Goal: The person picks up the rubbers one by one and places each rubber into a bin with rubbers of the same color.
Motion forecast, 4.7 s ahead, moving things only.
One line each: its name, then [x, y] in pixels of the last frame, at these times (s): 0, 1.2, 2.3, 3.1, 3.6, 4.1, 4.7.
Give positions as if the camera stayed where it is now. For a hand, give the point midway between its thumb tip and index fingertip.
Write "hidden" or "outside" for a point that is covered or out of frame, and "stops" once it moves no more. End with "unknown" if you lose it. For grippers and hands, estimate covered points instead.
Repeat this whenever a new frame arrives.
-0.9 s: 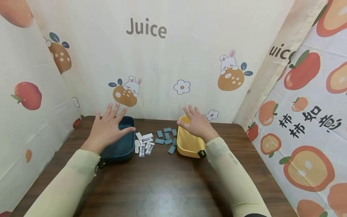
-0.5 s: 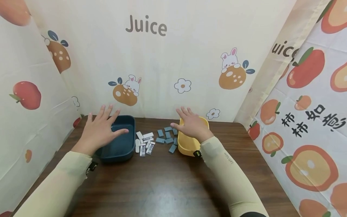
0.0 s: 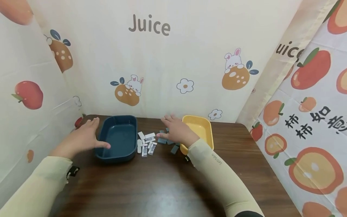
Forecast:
white rubber with printed sleeve: [152, 148] [150, 146] [150, 142] [114, 123] hidden hidden hidden
left hand: [103, 133] [104, 143] stops
right hand: [158, 128] [151, 151] [150, 145] [112, 126] [109, 130] [109, 136] [108, 140]

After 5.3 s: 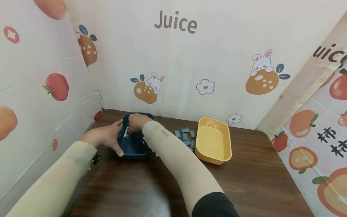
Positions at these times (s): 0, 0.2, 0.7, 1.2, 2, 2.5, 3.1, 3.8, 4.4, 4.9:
white rubber with printed sleeve: [165, 140] [165, 140] [165, 140] [165, 140] [164, 139] [163, 139] [162, 139] [149, 133] [136, 127] hidden
right hand: [128, 132] [134, 126] [158, 129] [164, 139] [167, 140] [161, 140] [162, 140] [156, 128] [135, 127] [130, 128]

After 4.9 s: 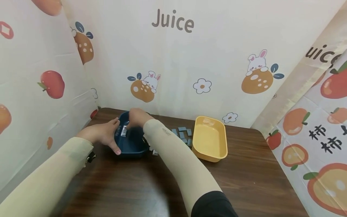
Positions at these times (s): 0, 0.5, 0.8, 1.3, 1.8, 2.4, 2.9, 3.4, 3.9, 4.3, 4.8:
right hand: [127, 127] [127, 131] [126, 131] [128, 127] [145, 119] [161, 130] [161, 135] stops

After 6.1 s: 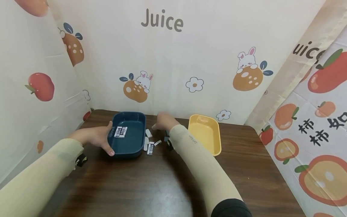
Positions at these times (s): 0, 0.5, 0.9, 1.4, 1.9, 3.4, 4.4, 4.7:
white rubber: [155, 127] [139, 121] [131, 127] [128, 131] stops
right hand: [155, 128] [138, 122] [131, 128] [129, 132] [126, 134] [147, 128] [150, 136] [151, 128]

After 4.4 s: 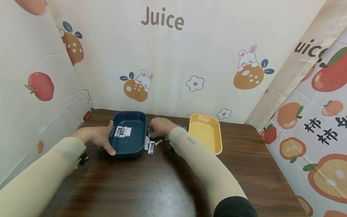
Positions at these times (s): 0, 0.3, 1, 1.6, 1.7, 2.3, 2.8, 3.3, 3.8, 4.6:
white rubber: [149, 132] [152, 126] [138, 121] [132, 129] [133, 129] [130, 131] stops
right hand: [151, 136] [152, 128] [138, 124] [133, 131] [132, 131] [130, 133] [131, 135] [129, 134] [140, 124] [149, 146]

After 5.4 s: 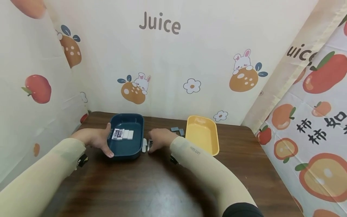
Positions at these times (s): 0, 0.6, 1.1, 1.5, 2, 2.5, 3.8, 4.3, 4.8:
white rubber with printed sleeve: [150, 145] [149, 137] [135, 132] [118, 141] [113, 146] stops
right hand: [149, 147] [149, 139] [132, 134] [117, 144] [113, 149] [112, 148] [133, 127] [148, 132] [144, 145]

